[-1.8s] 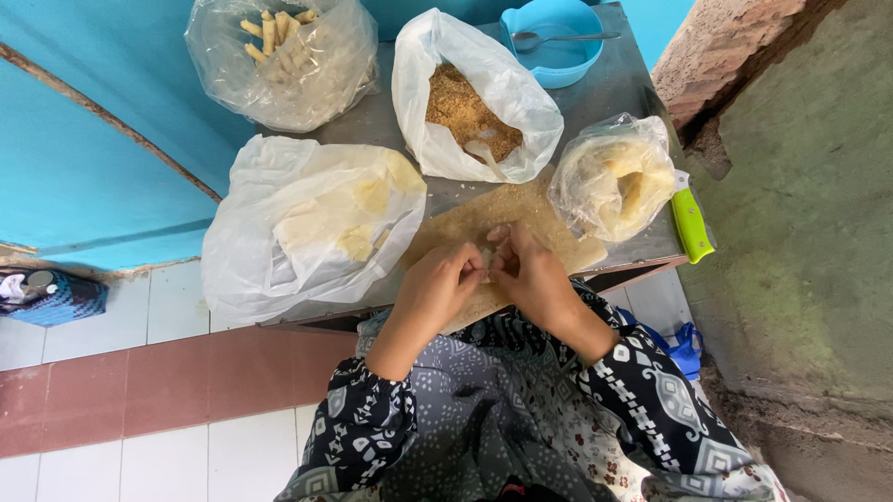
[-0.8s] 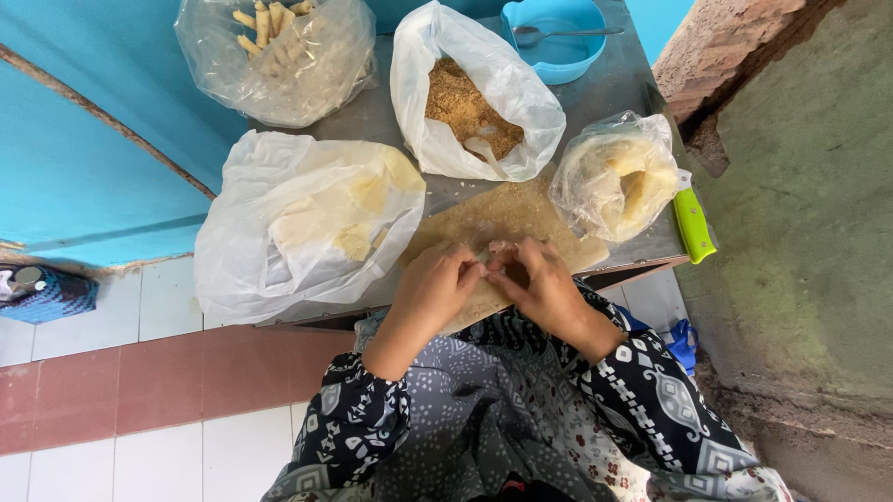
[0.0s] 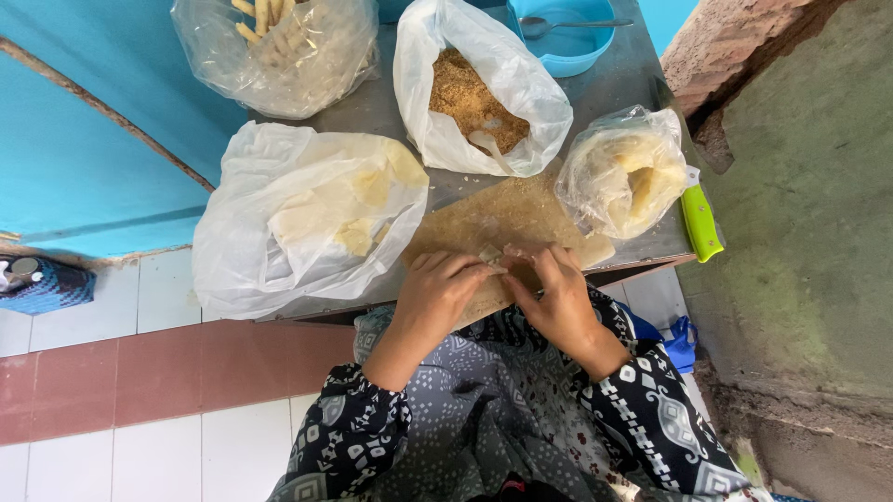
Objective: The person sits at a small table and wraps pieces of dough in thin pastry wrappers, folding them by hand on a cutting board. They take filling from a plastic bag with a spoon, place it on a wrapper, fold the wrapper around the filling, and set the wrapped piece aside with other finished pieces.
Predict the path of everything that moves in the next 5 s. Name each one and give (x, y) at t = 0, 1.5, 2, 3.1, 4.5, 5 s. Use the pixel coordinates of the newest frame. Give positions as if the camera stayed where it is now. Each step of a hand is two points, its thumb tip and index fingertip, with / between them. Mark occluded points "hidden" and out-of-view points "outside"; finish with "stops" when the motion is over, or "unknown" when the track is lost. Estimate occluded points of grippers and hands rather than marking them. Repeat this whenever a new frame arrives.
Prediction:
white plastic bag of wrappers: (306, 218) (306, 218) (306, 218) (333, 216) (321, 213) (319, 200)
left hand: (480, 282)/(487, 268) (473, 274)/(477, 242) (423, 232)/(403, 190) (310, 234)/(307, 226) (330, 238)/(341, 222) (293, 196)/(291, 173)
right hand: (509, 279)/(514, 250) (495, 265)/(490, 231) (490, 254)/(491, 209) (323, 44)/outside (425, 165)/(410, 153) (333, 239)/(324, 216)

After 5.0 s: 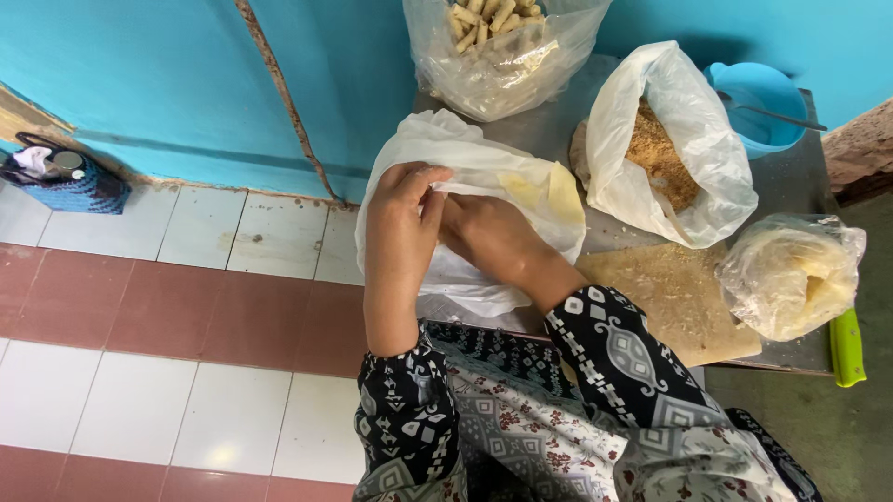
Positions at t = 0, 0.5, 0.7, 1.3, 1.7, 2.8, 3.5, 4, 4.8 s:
small filled pastry wrapper: hidden hidden hidden hidden hidden hidden hidden (507, 245) (634, 276)
white plastic bag of wrappers: (472, 206) (460, 215) stops
stack of pastry wrappers: hidden (492, 191) (532, 217) (481, 208) (483, 222) (482, 230) (483, 243) (486, 235) (480, 242)
left hand: (438, 192)/(447, 170) (428, 185)/(438, 165) (427, 235)/(448, 229) (472, 224)/(475, 209) (477, 231)/(468, 240) (451, 245)/(457, 234) (494, 247)/(481, 235) (515, 255)/(511, 247) (456, 230)/(459, 229)
right hand: (442, 241)/(441, 216) (507, 194)/(504, 171) (577, 208)/(563, 191) (515, 233)/(512, 209) (513, 209)/(521, 181) (540, 202)/(546, 179) (503, 250)/(507, 209) (539, 252)/(544, 220) (665, 287)/(665, 268)

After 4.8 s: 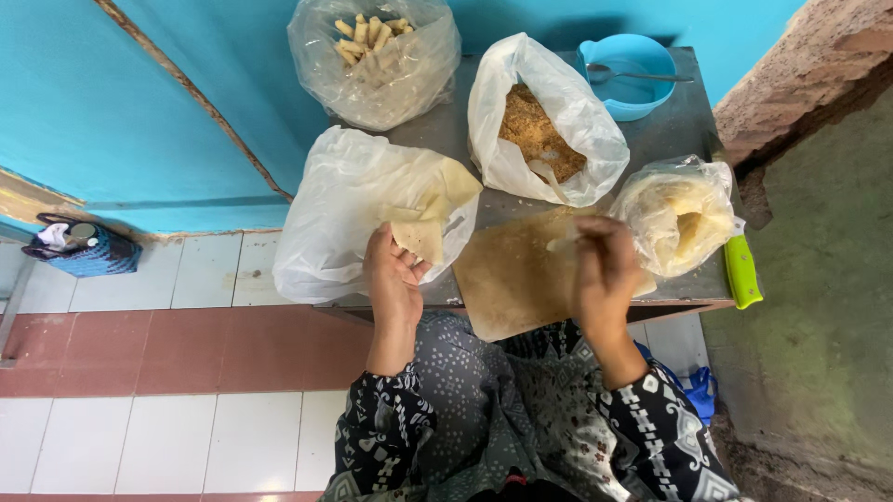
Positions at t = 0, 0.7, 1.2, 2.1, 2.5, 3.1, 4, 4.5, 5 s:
small filled pastry wrapper: (562, 243) (521, 268) (532, 287) (532, 287) (532, 287) (532, 287) (532, 287) (532, 287) (538, 280)
stack of pastry wrappers: (417, 236) (393, 232) (394, 231) (389, 229) (388, 228) (413, 231) (392, 233) stops
small scrap of pastry wrapper: hidden hidden hidden hidden (442, 161) (445, 190) (450, 235) (534, 267) hidden
left hand: (391, 229)/(397, 227) (373, 224)/(363, 217) (373, 221)/(369, 213) (433, 257)/(436, 240) (430, 252)/(432, 233) (406, 232)/(396, 216) (449, 247)/(444, 230) (510, 280)/(521, 264) (505, 259)/(508, 248)
right hand: (578, 246)/(572, 228) (547, 286)/(553, 279) (578, 287)/(576, 271) (442, 165)/(431, 160) (434, 146)/(431, 149) (442, 191)/(433, 166) (462, 226)/(458, 226) (549, 262)/(554, 252) (572, 306)/(549, 283)

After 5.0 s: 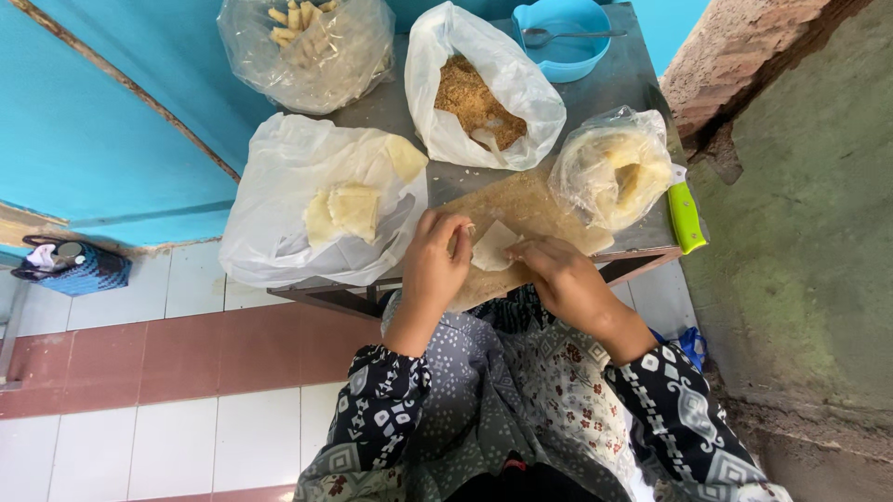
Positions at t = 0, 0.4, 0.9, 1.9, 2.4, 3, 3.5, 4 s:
left hand: (463, 230)/(465, 220) (485, 272)/(500, 260) (484, 262)/(486, 250) (488, 288)/(490, 262) (511, 302)/(495, 268) (516, 311)/(499, 267) (503, 279)/(498, 272) (497, 277)/(480, 257)
right hand: (533, 271)/(508, 250) (544, 302)/(515, 276) (506, 276)/(512, 245) (631, 208)/(623, 177) (591, 235)/(573, 219) (535, 255)/(509, 224) (526, 142)/(527, 107) (533, 126)/(530, 87)

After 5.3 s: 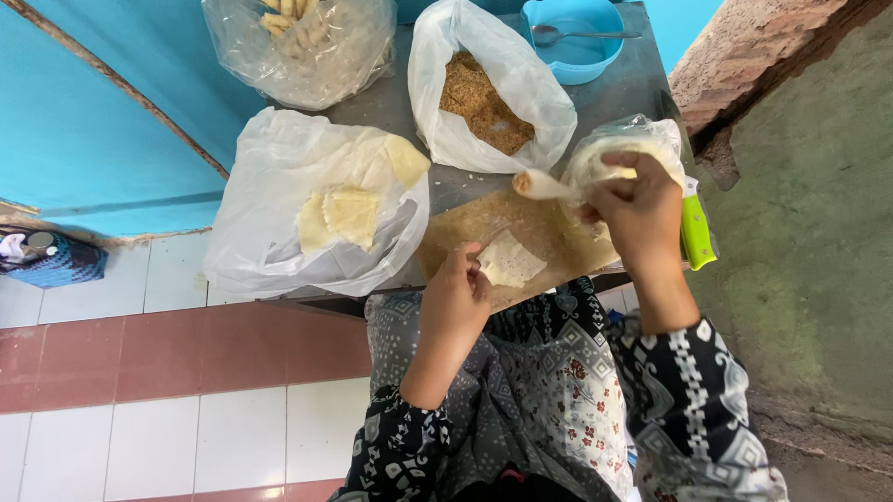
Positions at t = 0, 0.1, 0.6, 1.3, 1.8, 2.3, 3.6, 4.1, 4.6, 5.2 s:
white plastic spoon: (547, 187) (544, 227) (533, 267) (493, 120) (481, 129) stops
left hand: (483, 275)/(474, 247) (480, 272)/(473, 245) (484, 272)/(472, 244) (492, 269)/(487, 251) (490, 273)/(487, 266) (499, 278)/(493, 263) (485, 302)/(495, 274) (504, 278)/(496, 269) (493, 288)/(492, 272) (494, 280)/(492, 260)
right hand: (591, 188)/(601, 162) (588, 226)/(598, 197) (561, 278)/(565, 246) (532, 124)/(538, 78) (537, 264)/(545, 230) (533, 269)/(540, 223) (519, 286)/(529, 245) (513, 275)/(531, 237) (507, 280)/(524, 251) (505, 273)/(514, 235)

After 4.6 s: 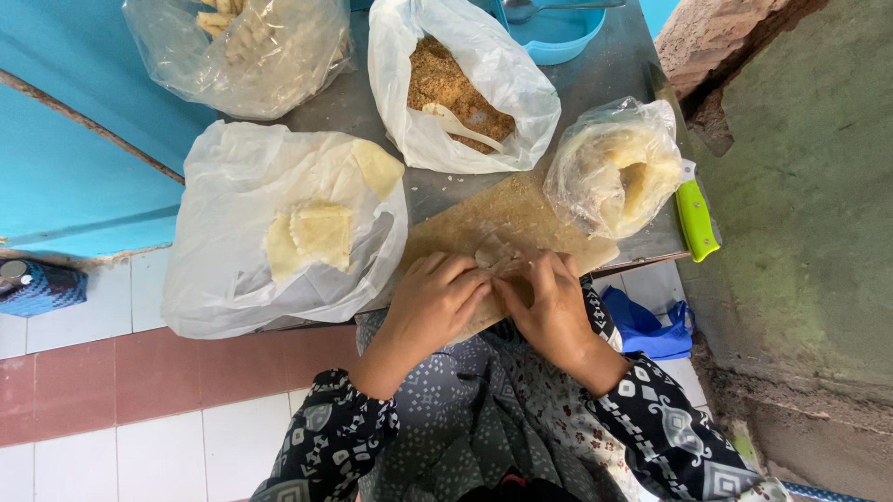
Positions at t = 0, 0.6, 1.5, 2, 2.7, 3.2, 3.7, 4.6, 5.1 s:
small filled pastry wrapper: (495, 258) (491, 259) (494, 251) (490, 257) (491, 246) (489, 244) (495, 232) hidden hidden
stack of pastry wrappers: (310, 236) (310, 236) (310, 236) (310, 236) (310, 236) (310, 236) (310, 236) (356, 230) (341, 219)
left hand: (485, 292)/(483, 276) (486, 283)/(482, 263) (486, 275)/(486, 265) (486, 268)/(482, 254) (475, 267)/(481, 244) (468, 261)/(476, 229) (325, 207)/(310, 181) (321, 229)/(322, 221) (318, 215)/(305, 189)
right hand: (499, 282)/(515, 251) (496, 273)/(503, 232) (502, 269)/(509, 234) (499, 275)/(505, 249) (493, 261)/(502, 217) (495, 256)/(500, 208) (508, 238)/(506, 192) unknown

